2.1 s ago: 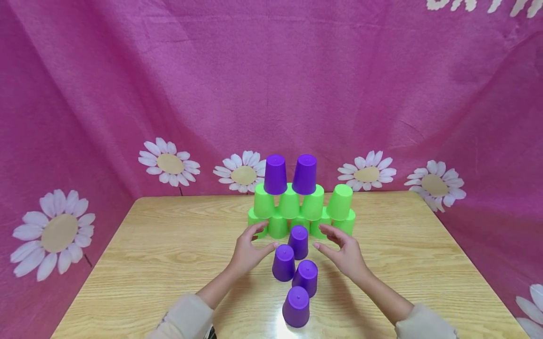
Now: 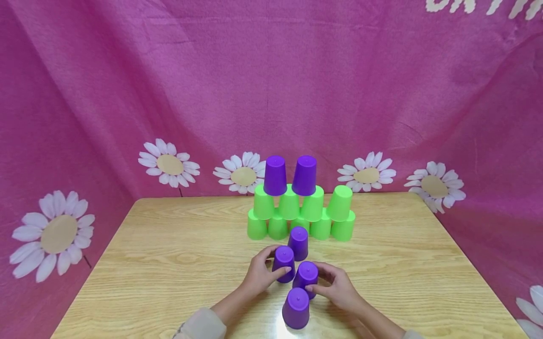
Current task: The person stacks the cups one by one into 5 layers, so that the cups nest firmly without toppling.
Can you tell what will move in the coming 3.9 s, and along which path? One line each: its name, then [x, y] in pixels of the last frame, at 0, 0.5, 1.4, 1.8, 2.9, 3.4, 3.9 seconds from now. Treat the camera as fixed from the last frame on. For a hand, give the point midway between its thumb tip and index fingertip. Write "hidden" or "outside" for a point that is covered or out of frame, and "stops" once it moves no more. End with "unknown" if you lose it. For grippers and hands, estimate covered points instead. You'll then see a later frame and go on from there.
purple plastic cup: [306, 279] [315, 271] [326, 243] [333, 229] [337, 192] [332, 182] [332, 178]
right hand: [309, 270] [318, 262] [330, 236] [337, 223] [341, 187] [335, 176] [334, 171]

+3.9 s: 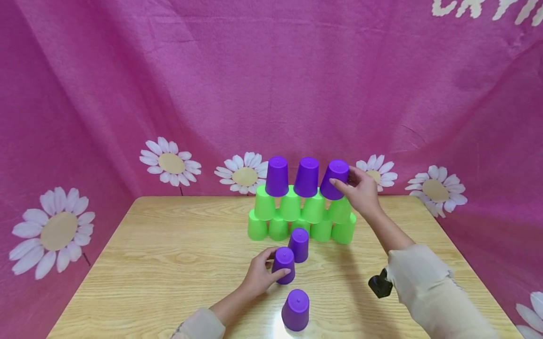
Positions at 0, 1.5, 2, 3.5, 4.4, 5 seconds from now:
purple plastic cup: [284, 266] [279, 258] [273, 246] [269, 215] [270, 195] [274, 177]
left hand: [290, 254] [283, 246] [278, 235] [272, 207] [273, 186] [277, 170]
right hand: [337, 173] [348, 178] [346, 192] [315, 231] [304, 238] [302, 239]

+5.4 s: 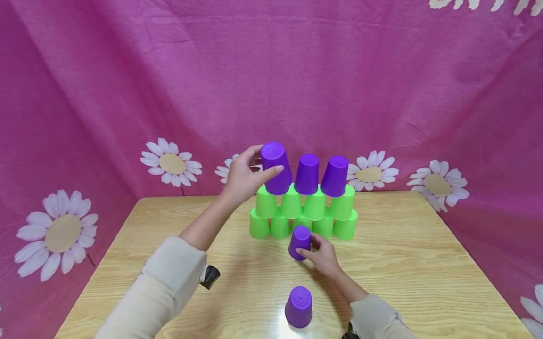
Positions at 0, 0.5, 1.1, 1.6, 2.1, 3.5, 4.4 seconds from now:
purple plastic cup: [276, 167] [285, 165] [286, 161] [285, 155] [284, 149] [283, 147] [289, 146]
purple plastic cup: [300, 243] [305, 247] [311, 243] [313, 235] [320, 218] [330, 179] [331, 152]
left hand: [278, 158] [288, 156] [290, 152] [287, 146] [286, 141] [287, 138] [292, 137]
right hand: [303, 237] [309, 241] [314, 238] [316, 231] [324, 215] [331, 179] [333, 151]

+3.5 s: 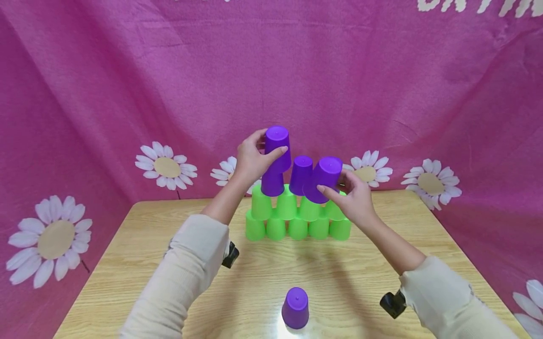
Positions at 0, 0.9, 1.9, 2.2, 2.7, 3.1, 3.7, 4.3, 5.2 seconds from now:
purple plastic cup: [277, 149] [283, 147] stops
purple plastic cup: [323, 180] [324, 153] [319, 145] stops
left hand: [281, 140] [286, 139] [290, 133] [290, 133] [289, 133] [285, 135] [264, 144] [259, 175] [269, 211]
right hand: [325, 179] [327, 152] [321, 144] stops

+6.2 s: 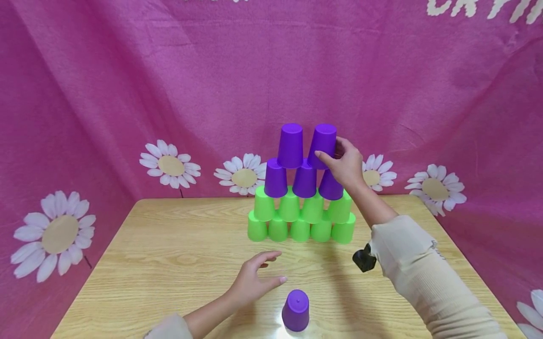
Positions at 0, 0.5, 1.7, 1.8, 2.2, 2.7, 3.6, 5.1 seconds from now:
purple plastic cup: [296, 310] [296, 310] [295, 310] [295, 310] [296, 309] [291, 300] [287, 281] [282, 243]
left hand: [287, 260] [291, 280] [298, 304] [299, 304] [298, 303] [294, 293] [290, 275] [282, 240]

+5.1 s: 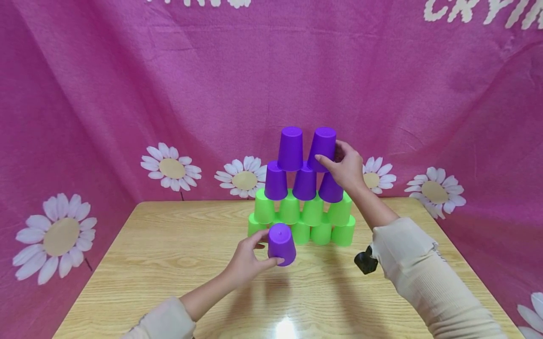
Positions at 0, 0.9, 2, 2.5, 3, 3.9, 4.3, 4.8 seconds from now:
purple plastic cup: [282, 245] [288, 212] [290, 171] [293, 149] [287, 129] [298, 110] stops
left hand: [282, 242] [289, 212] [290, 173] [293, 153] [288, 134] [298, 116] [302, 117] [298, 118]

